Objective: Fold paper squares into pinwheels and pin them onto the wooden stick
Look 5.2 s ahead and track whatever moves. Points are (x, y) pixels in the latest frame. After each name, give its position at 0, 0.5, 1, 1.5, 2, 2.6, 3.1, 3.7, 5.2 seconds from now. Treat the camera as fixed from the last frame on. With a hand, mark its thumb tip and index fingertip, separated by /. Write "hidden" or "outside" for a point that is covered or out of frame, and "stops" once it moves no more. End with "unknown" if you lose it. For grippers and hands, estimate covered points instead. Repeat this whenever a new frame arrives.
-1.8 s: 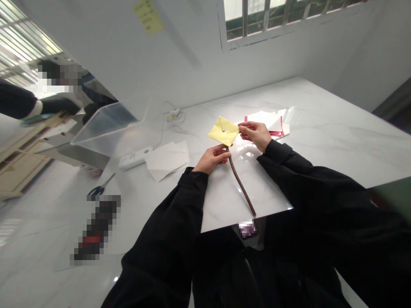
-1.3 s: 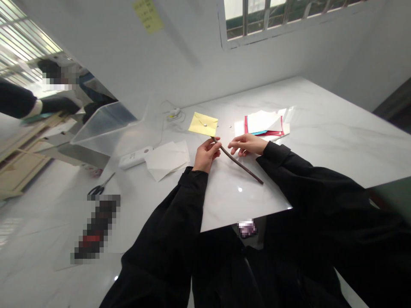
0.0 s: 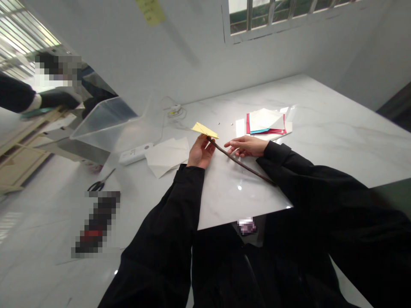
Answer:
yellow paper square: (205, 130) (209, 133) (213, 137) (212, 138) (216, 135) (216, 140) stops
brown wooden stick: (242, 164) (243, 172) (232, 184) (221, 184) (221, 178) stops
small metal pin: (207, 133) (211, 136) (215, 139) (214, 139) (217, 135) (216, 139) (217, 140) hidden (216, 120)
left hand: (207, 133)/(206, 135) (210, 133)/(210, 133) (213, 137)/(214, 137) (214, 139)/(216, 138) (202, 133)/(206, 133) (215, 138)/(215, 138) (216, 140)/(217, 140) (213, 139)/(212, 142) (211, 140)/(209, 135)
right hand: (227, 144)/(226, 148) (221, 132)/(219, 137) (219, 143)/(217, 140) (219, 143)/(217, 142) (223, 132)/(224, 136) (223, 133)/(228, 126) (220, 142)/(219, 143) (219, 144)/(221, 146) (221, 137)/(221, 133)

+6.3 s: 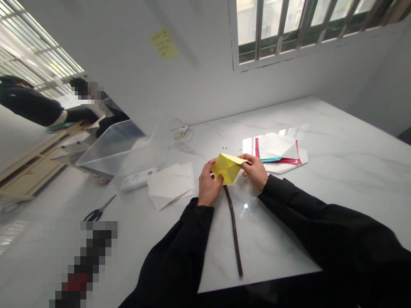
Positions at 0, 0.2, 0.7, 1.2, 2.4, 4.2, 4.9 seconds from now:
yellow paper square: (227, 169) (227, 168) (222, 164) (220, 166) (168, 184) (174, 186) (174, 186)
cream paper square: (277, 145) (277, 145) (277, 145) (277, 145) (277, 145) (242, 163) (235, 169)
left hand: (223, 175)/(220, 160) (220, 171)/(219, 161) (207, 161)/(211, 167) (200, 160)/(208, 168) (187, 193)/(183, 180) (220, 162)/(227, 158) (235, 174)/(228, 159)
right hand: (234, 161)/(236, 162) (237, 166)/(238, 163) (237, 162)/(242, 155) (233, 163)/(231, 154) (229, 170)/(228, 162) (250, 146)/(244, 154) (243, 153)/(238, 163)

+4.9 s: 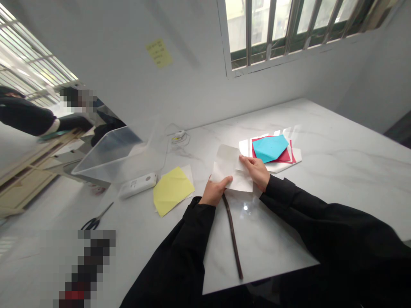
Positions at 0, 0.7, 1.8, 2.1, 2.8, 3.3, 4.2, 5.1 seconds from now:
cream paper square: (232, 171) (228, 163) (229, 170) (229, 171) (230, 171) (232, 168) (234, 164) (233, 174)
left hand: (233, 175)/(226, 162) (209, 161)/(224, 159) (228, 171)/(225, 168) (227, 171)/(224, 168) (231, 172)/(227, 169) (226, 168)/(223, 173) (228, 168)/(223, 173) (234, 174)/(230, 169)
right hand: (239, 155)/(235, 165) (237, 158)/(236, 165) (232, 164)/(240, 170) (232, 165)/(239, 170) (229, 172)/(233, 174) (231, 166)/(232, 167) (233, 164)/(234, 165) (231, 174)/(234, 173)

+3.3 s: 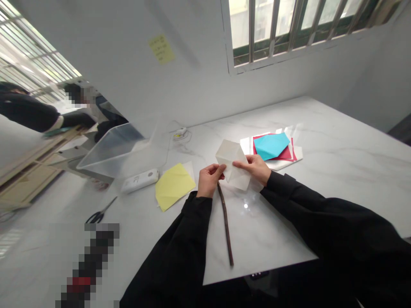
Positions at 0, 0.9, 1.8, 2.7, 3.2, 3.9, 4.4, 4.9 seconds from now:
cream paper square: (232, 164) (235, 160) (233, 168) (232, 168) (228, 166) (223, 164) (220, 161) (222, 165)
left hand: (227, 165)/(224, 170) (228, 165)/(224, 169) (235, 170)/(231, 166) (232, 168)/(229, 166) (227, 166)/(225, 164) (223, 164)/(221, 162) (221, 163)/(219, 162) (223, 163)/(221, 164)
right hand: (232, 163)/(233, 164) (234, 160)/(235, 162) (232, 170)/(234, 170) (237, 157)/(244, 166) (235, 160)/(243, 168) (233, 168)/(242, 173) (236, 169)/(232, 155) (233, 171)/(232, 168)

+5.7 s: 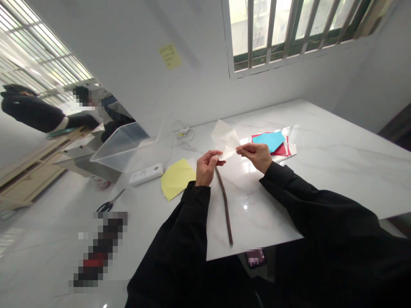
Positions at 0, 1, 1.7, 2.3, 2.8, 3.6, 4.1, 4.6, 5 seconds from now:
left hand: (220, 156)/(222, 154) (223, 155)/(214, 154) (222, 154)/(213, 151) (223, 154)/(216, 154) (224, 155)/(218, 156) (227, 157)/(219, 161) (222, 154)/(219, 159) (224, 155)/(219, 157) (222, 156)/(216, 149)
right hand: (237, 152)/(236, 149) (235, 152)/(236, 150) (233, 156)/(236, 155) (234, 153)/(238, 149) (234, 154)/(236, 147) (234, 153)/(238, 159) (233, 154)/(238, 158) (233, 153)/(238, 158) (237, 148)/(241, 155)

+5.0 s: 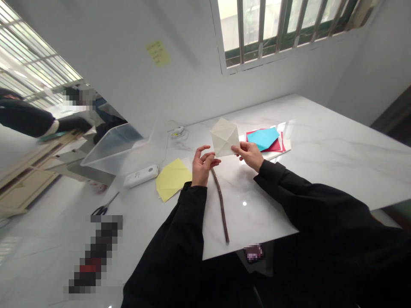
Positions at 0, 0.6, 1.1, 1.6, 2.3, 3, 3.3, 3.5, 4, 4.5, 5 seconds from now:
cream paper square: (225, 137) (226, 135) (225, 136) (225, 136) (220, 144) (222, 142) (222, 143) (223, 142) (226, 137) stops
left hand: (216, 155)/(210, 148) (222, 157)/(216, 155) (221, 155)/(216, 156) (220, 155)/(213, 156) (217, 154)/(213, 155) (220, 156)/(215, 157) (221, 157)/(215, 156) (221, 157)/(216, 156) (224, 160)/(216, 155) (223, 157)/(217, 157) (224, 156)/(217, 159)

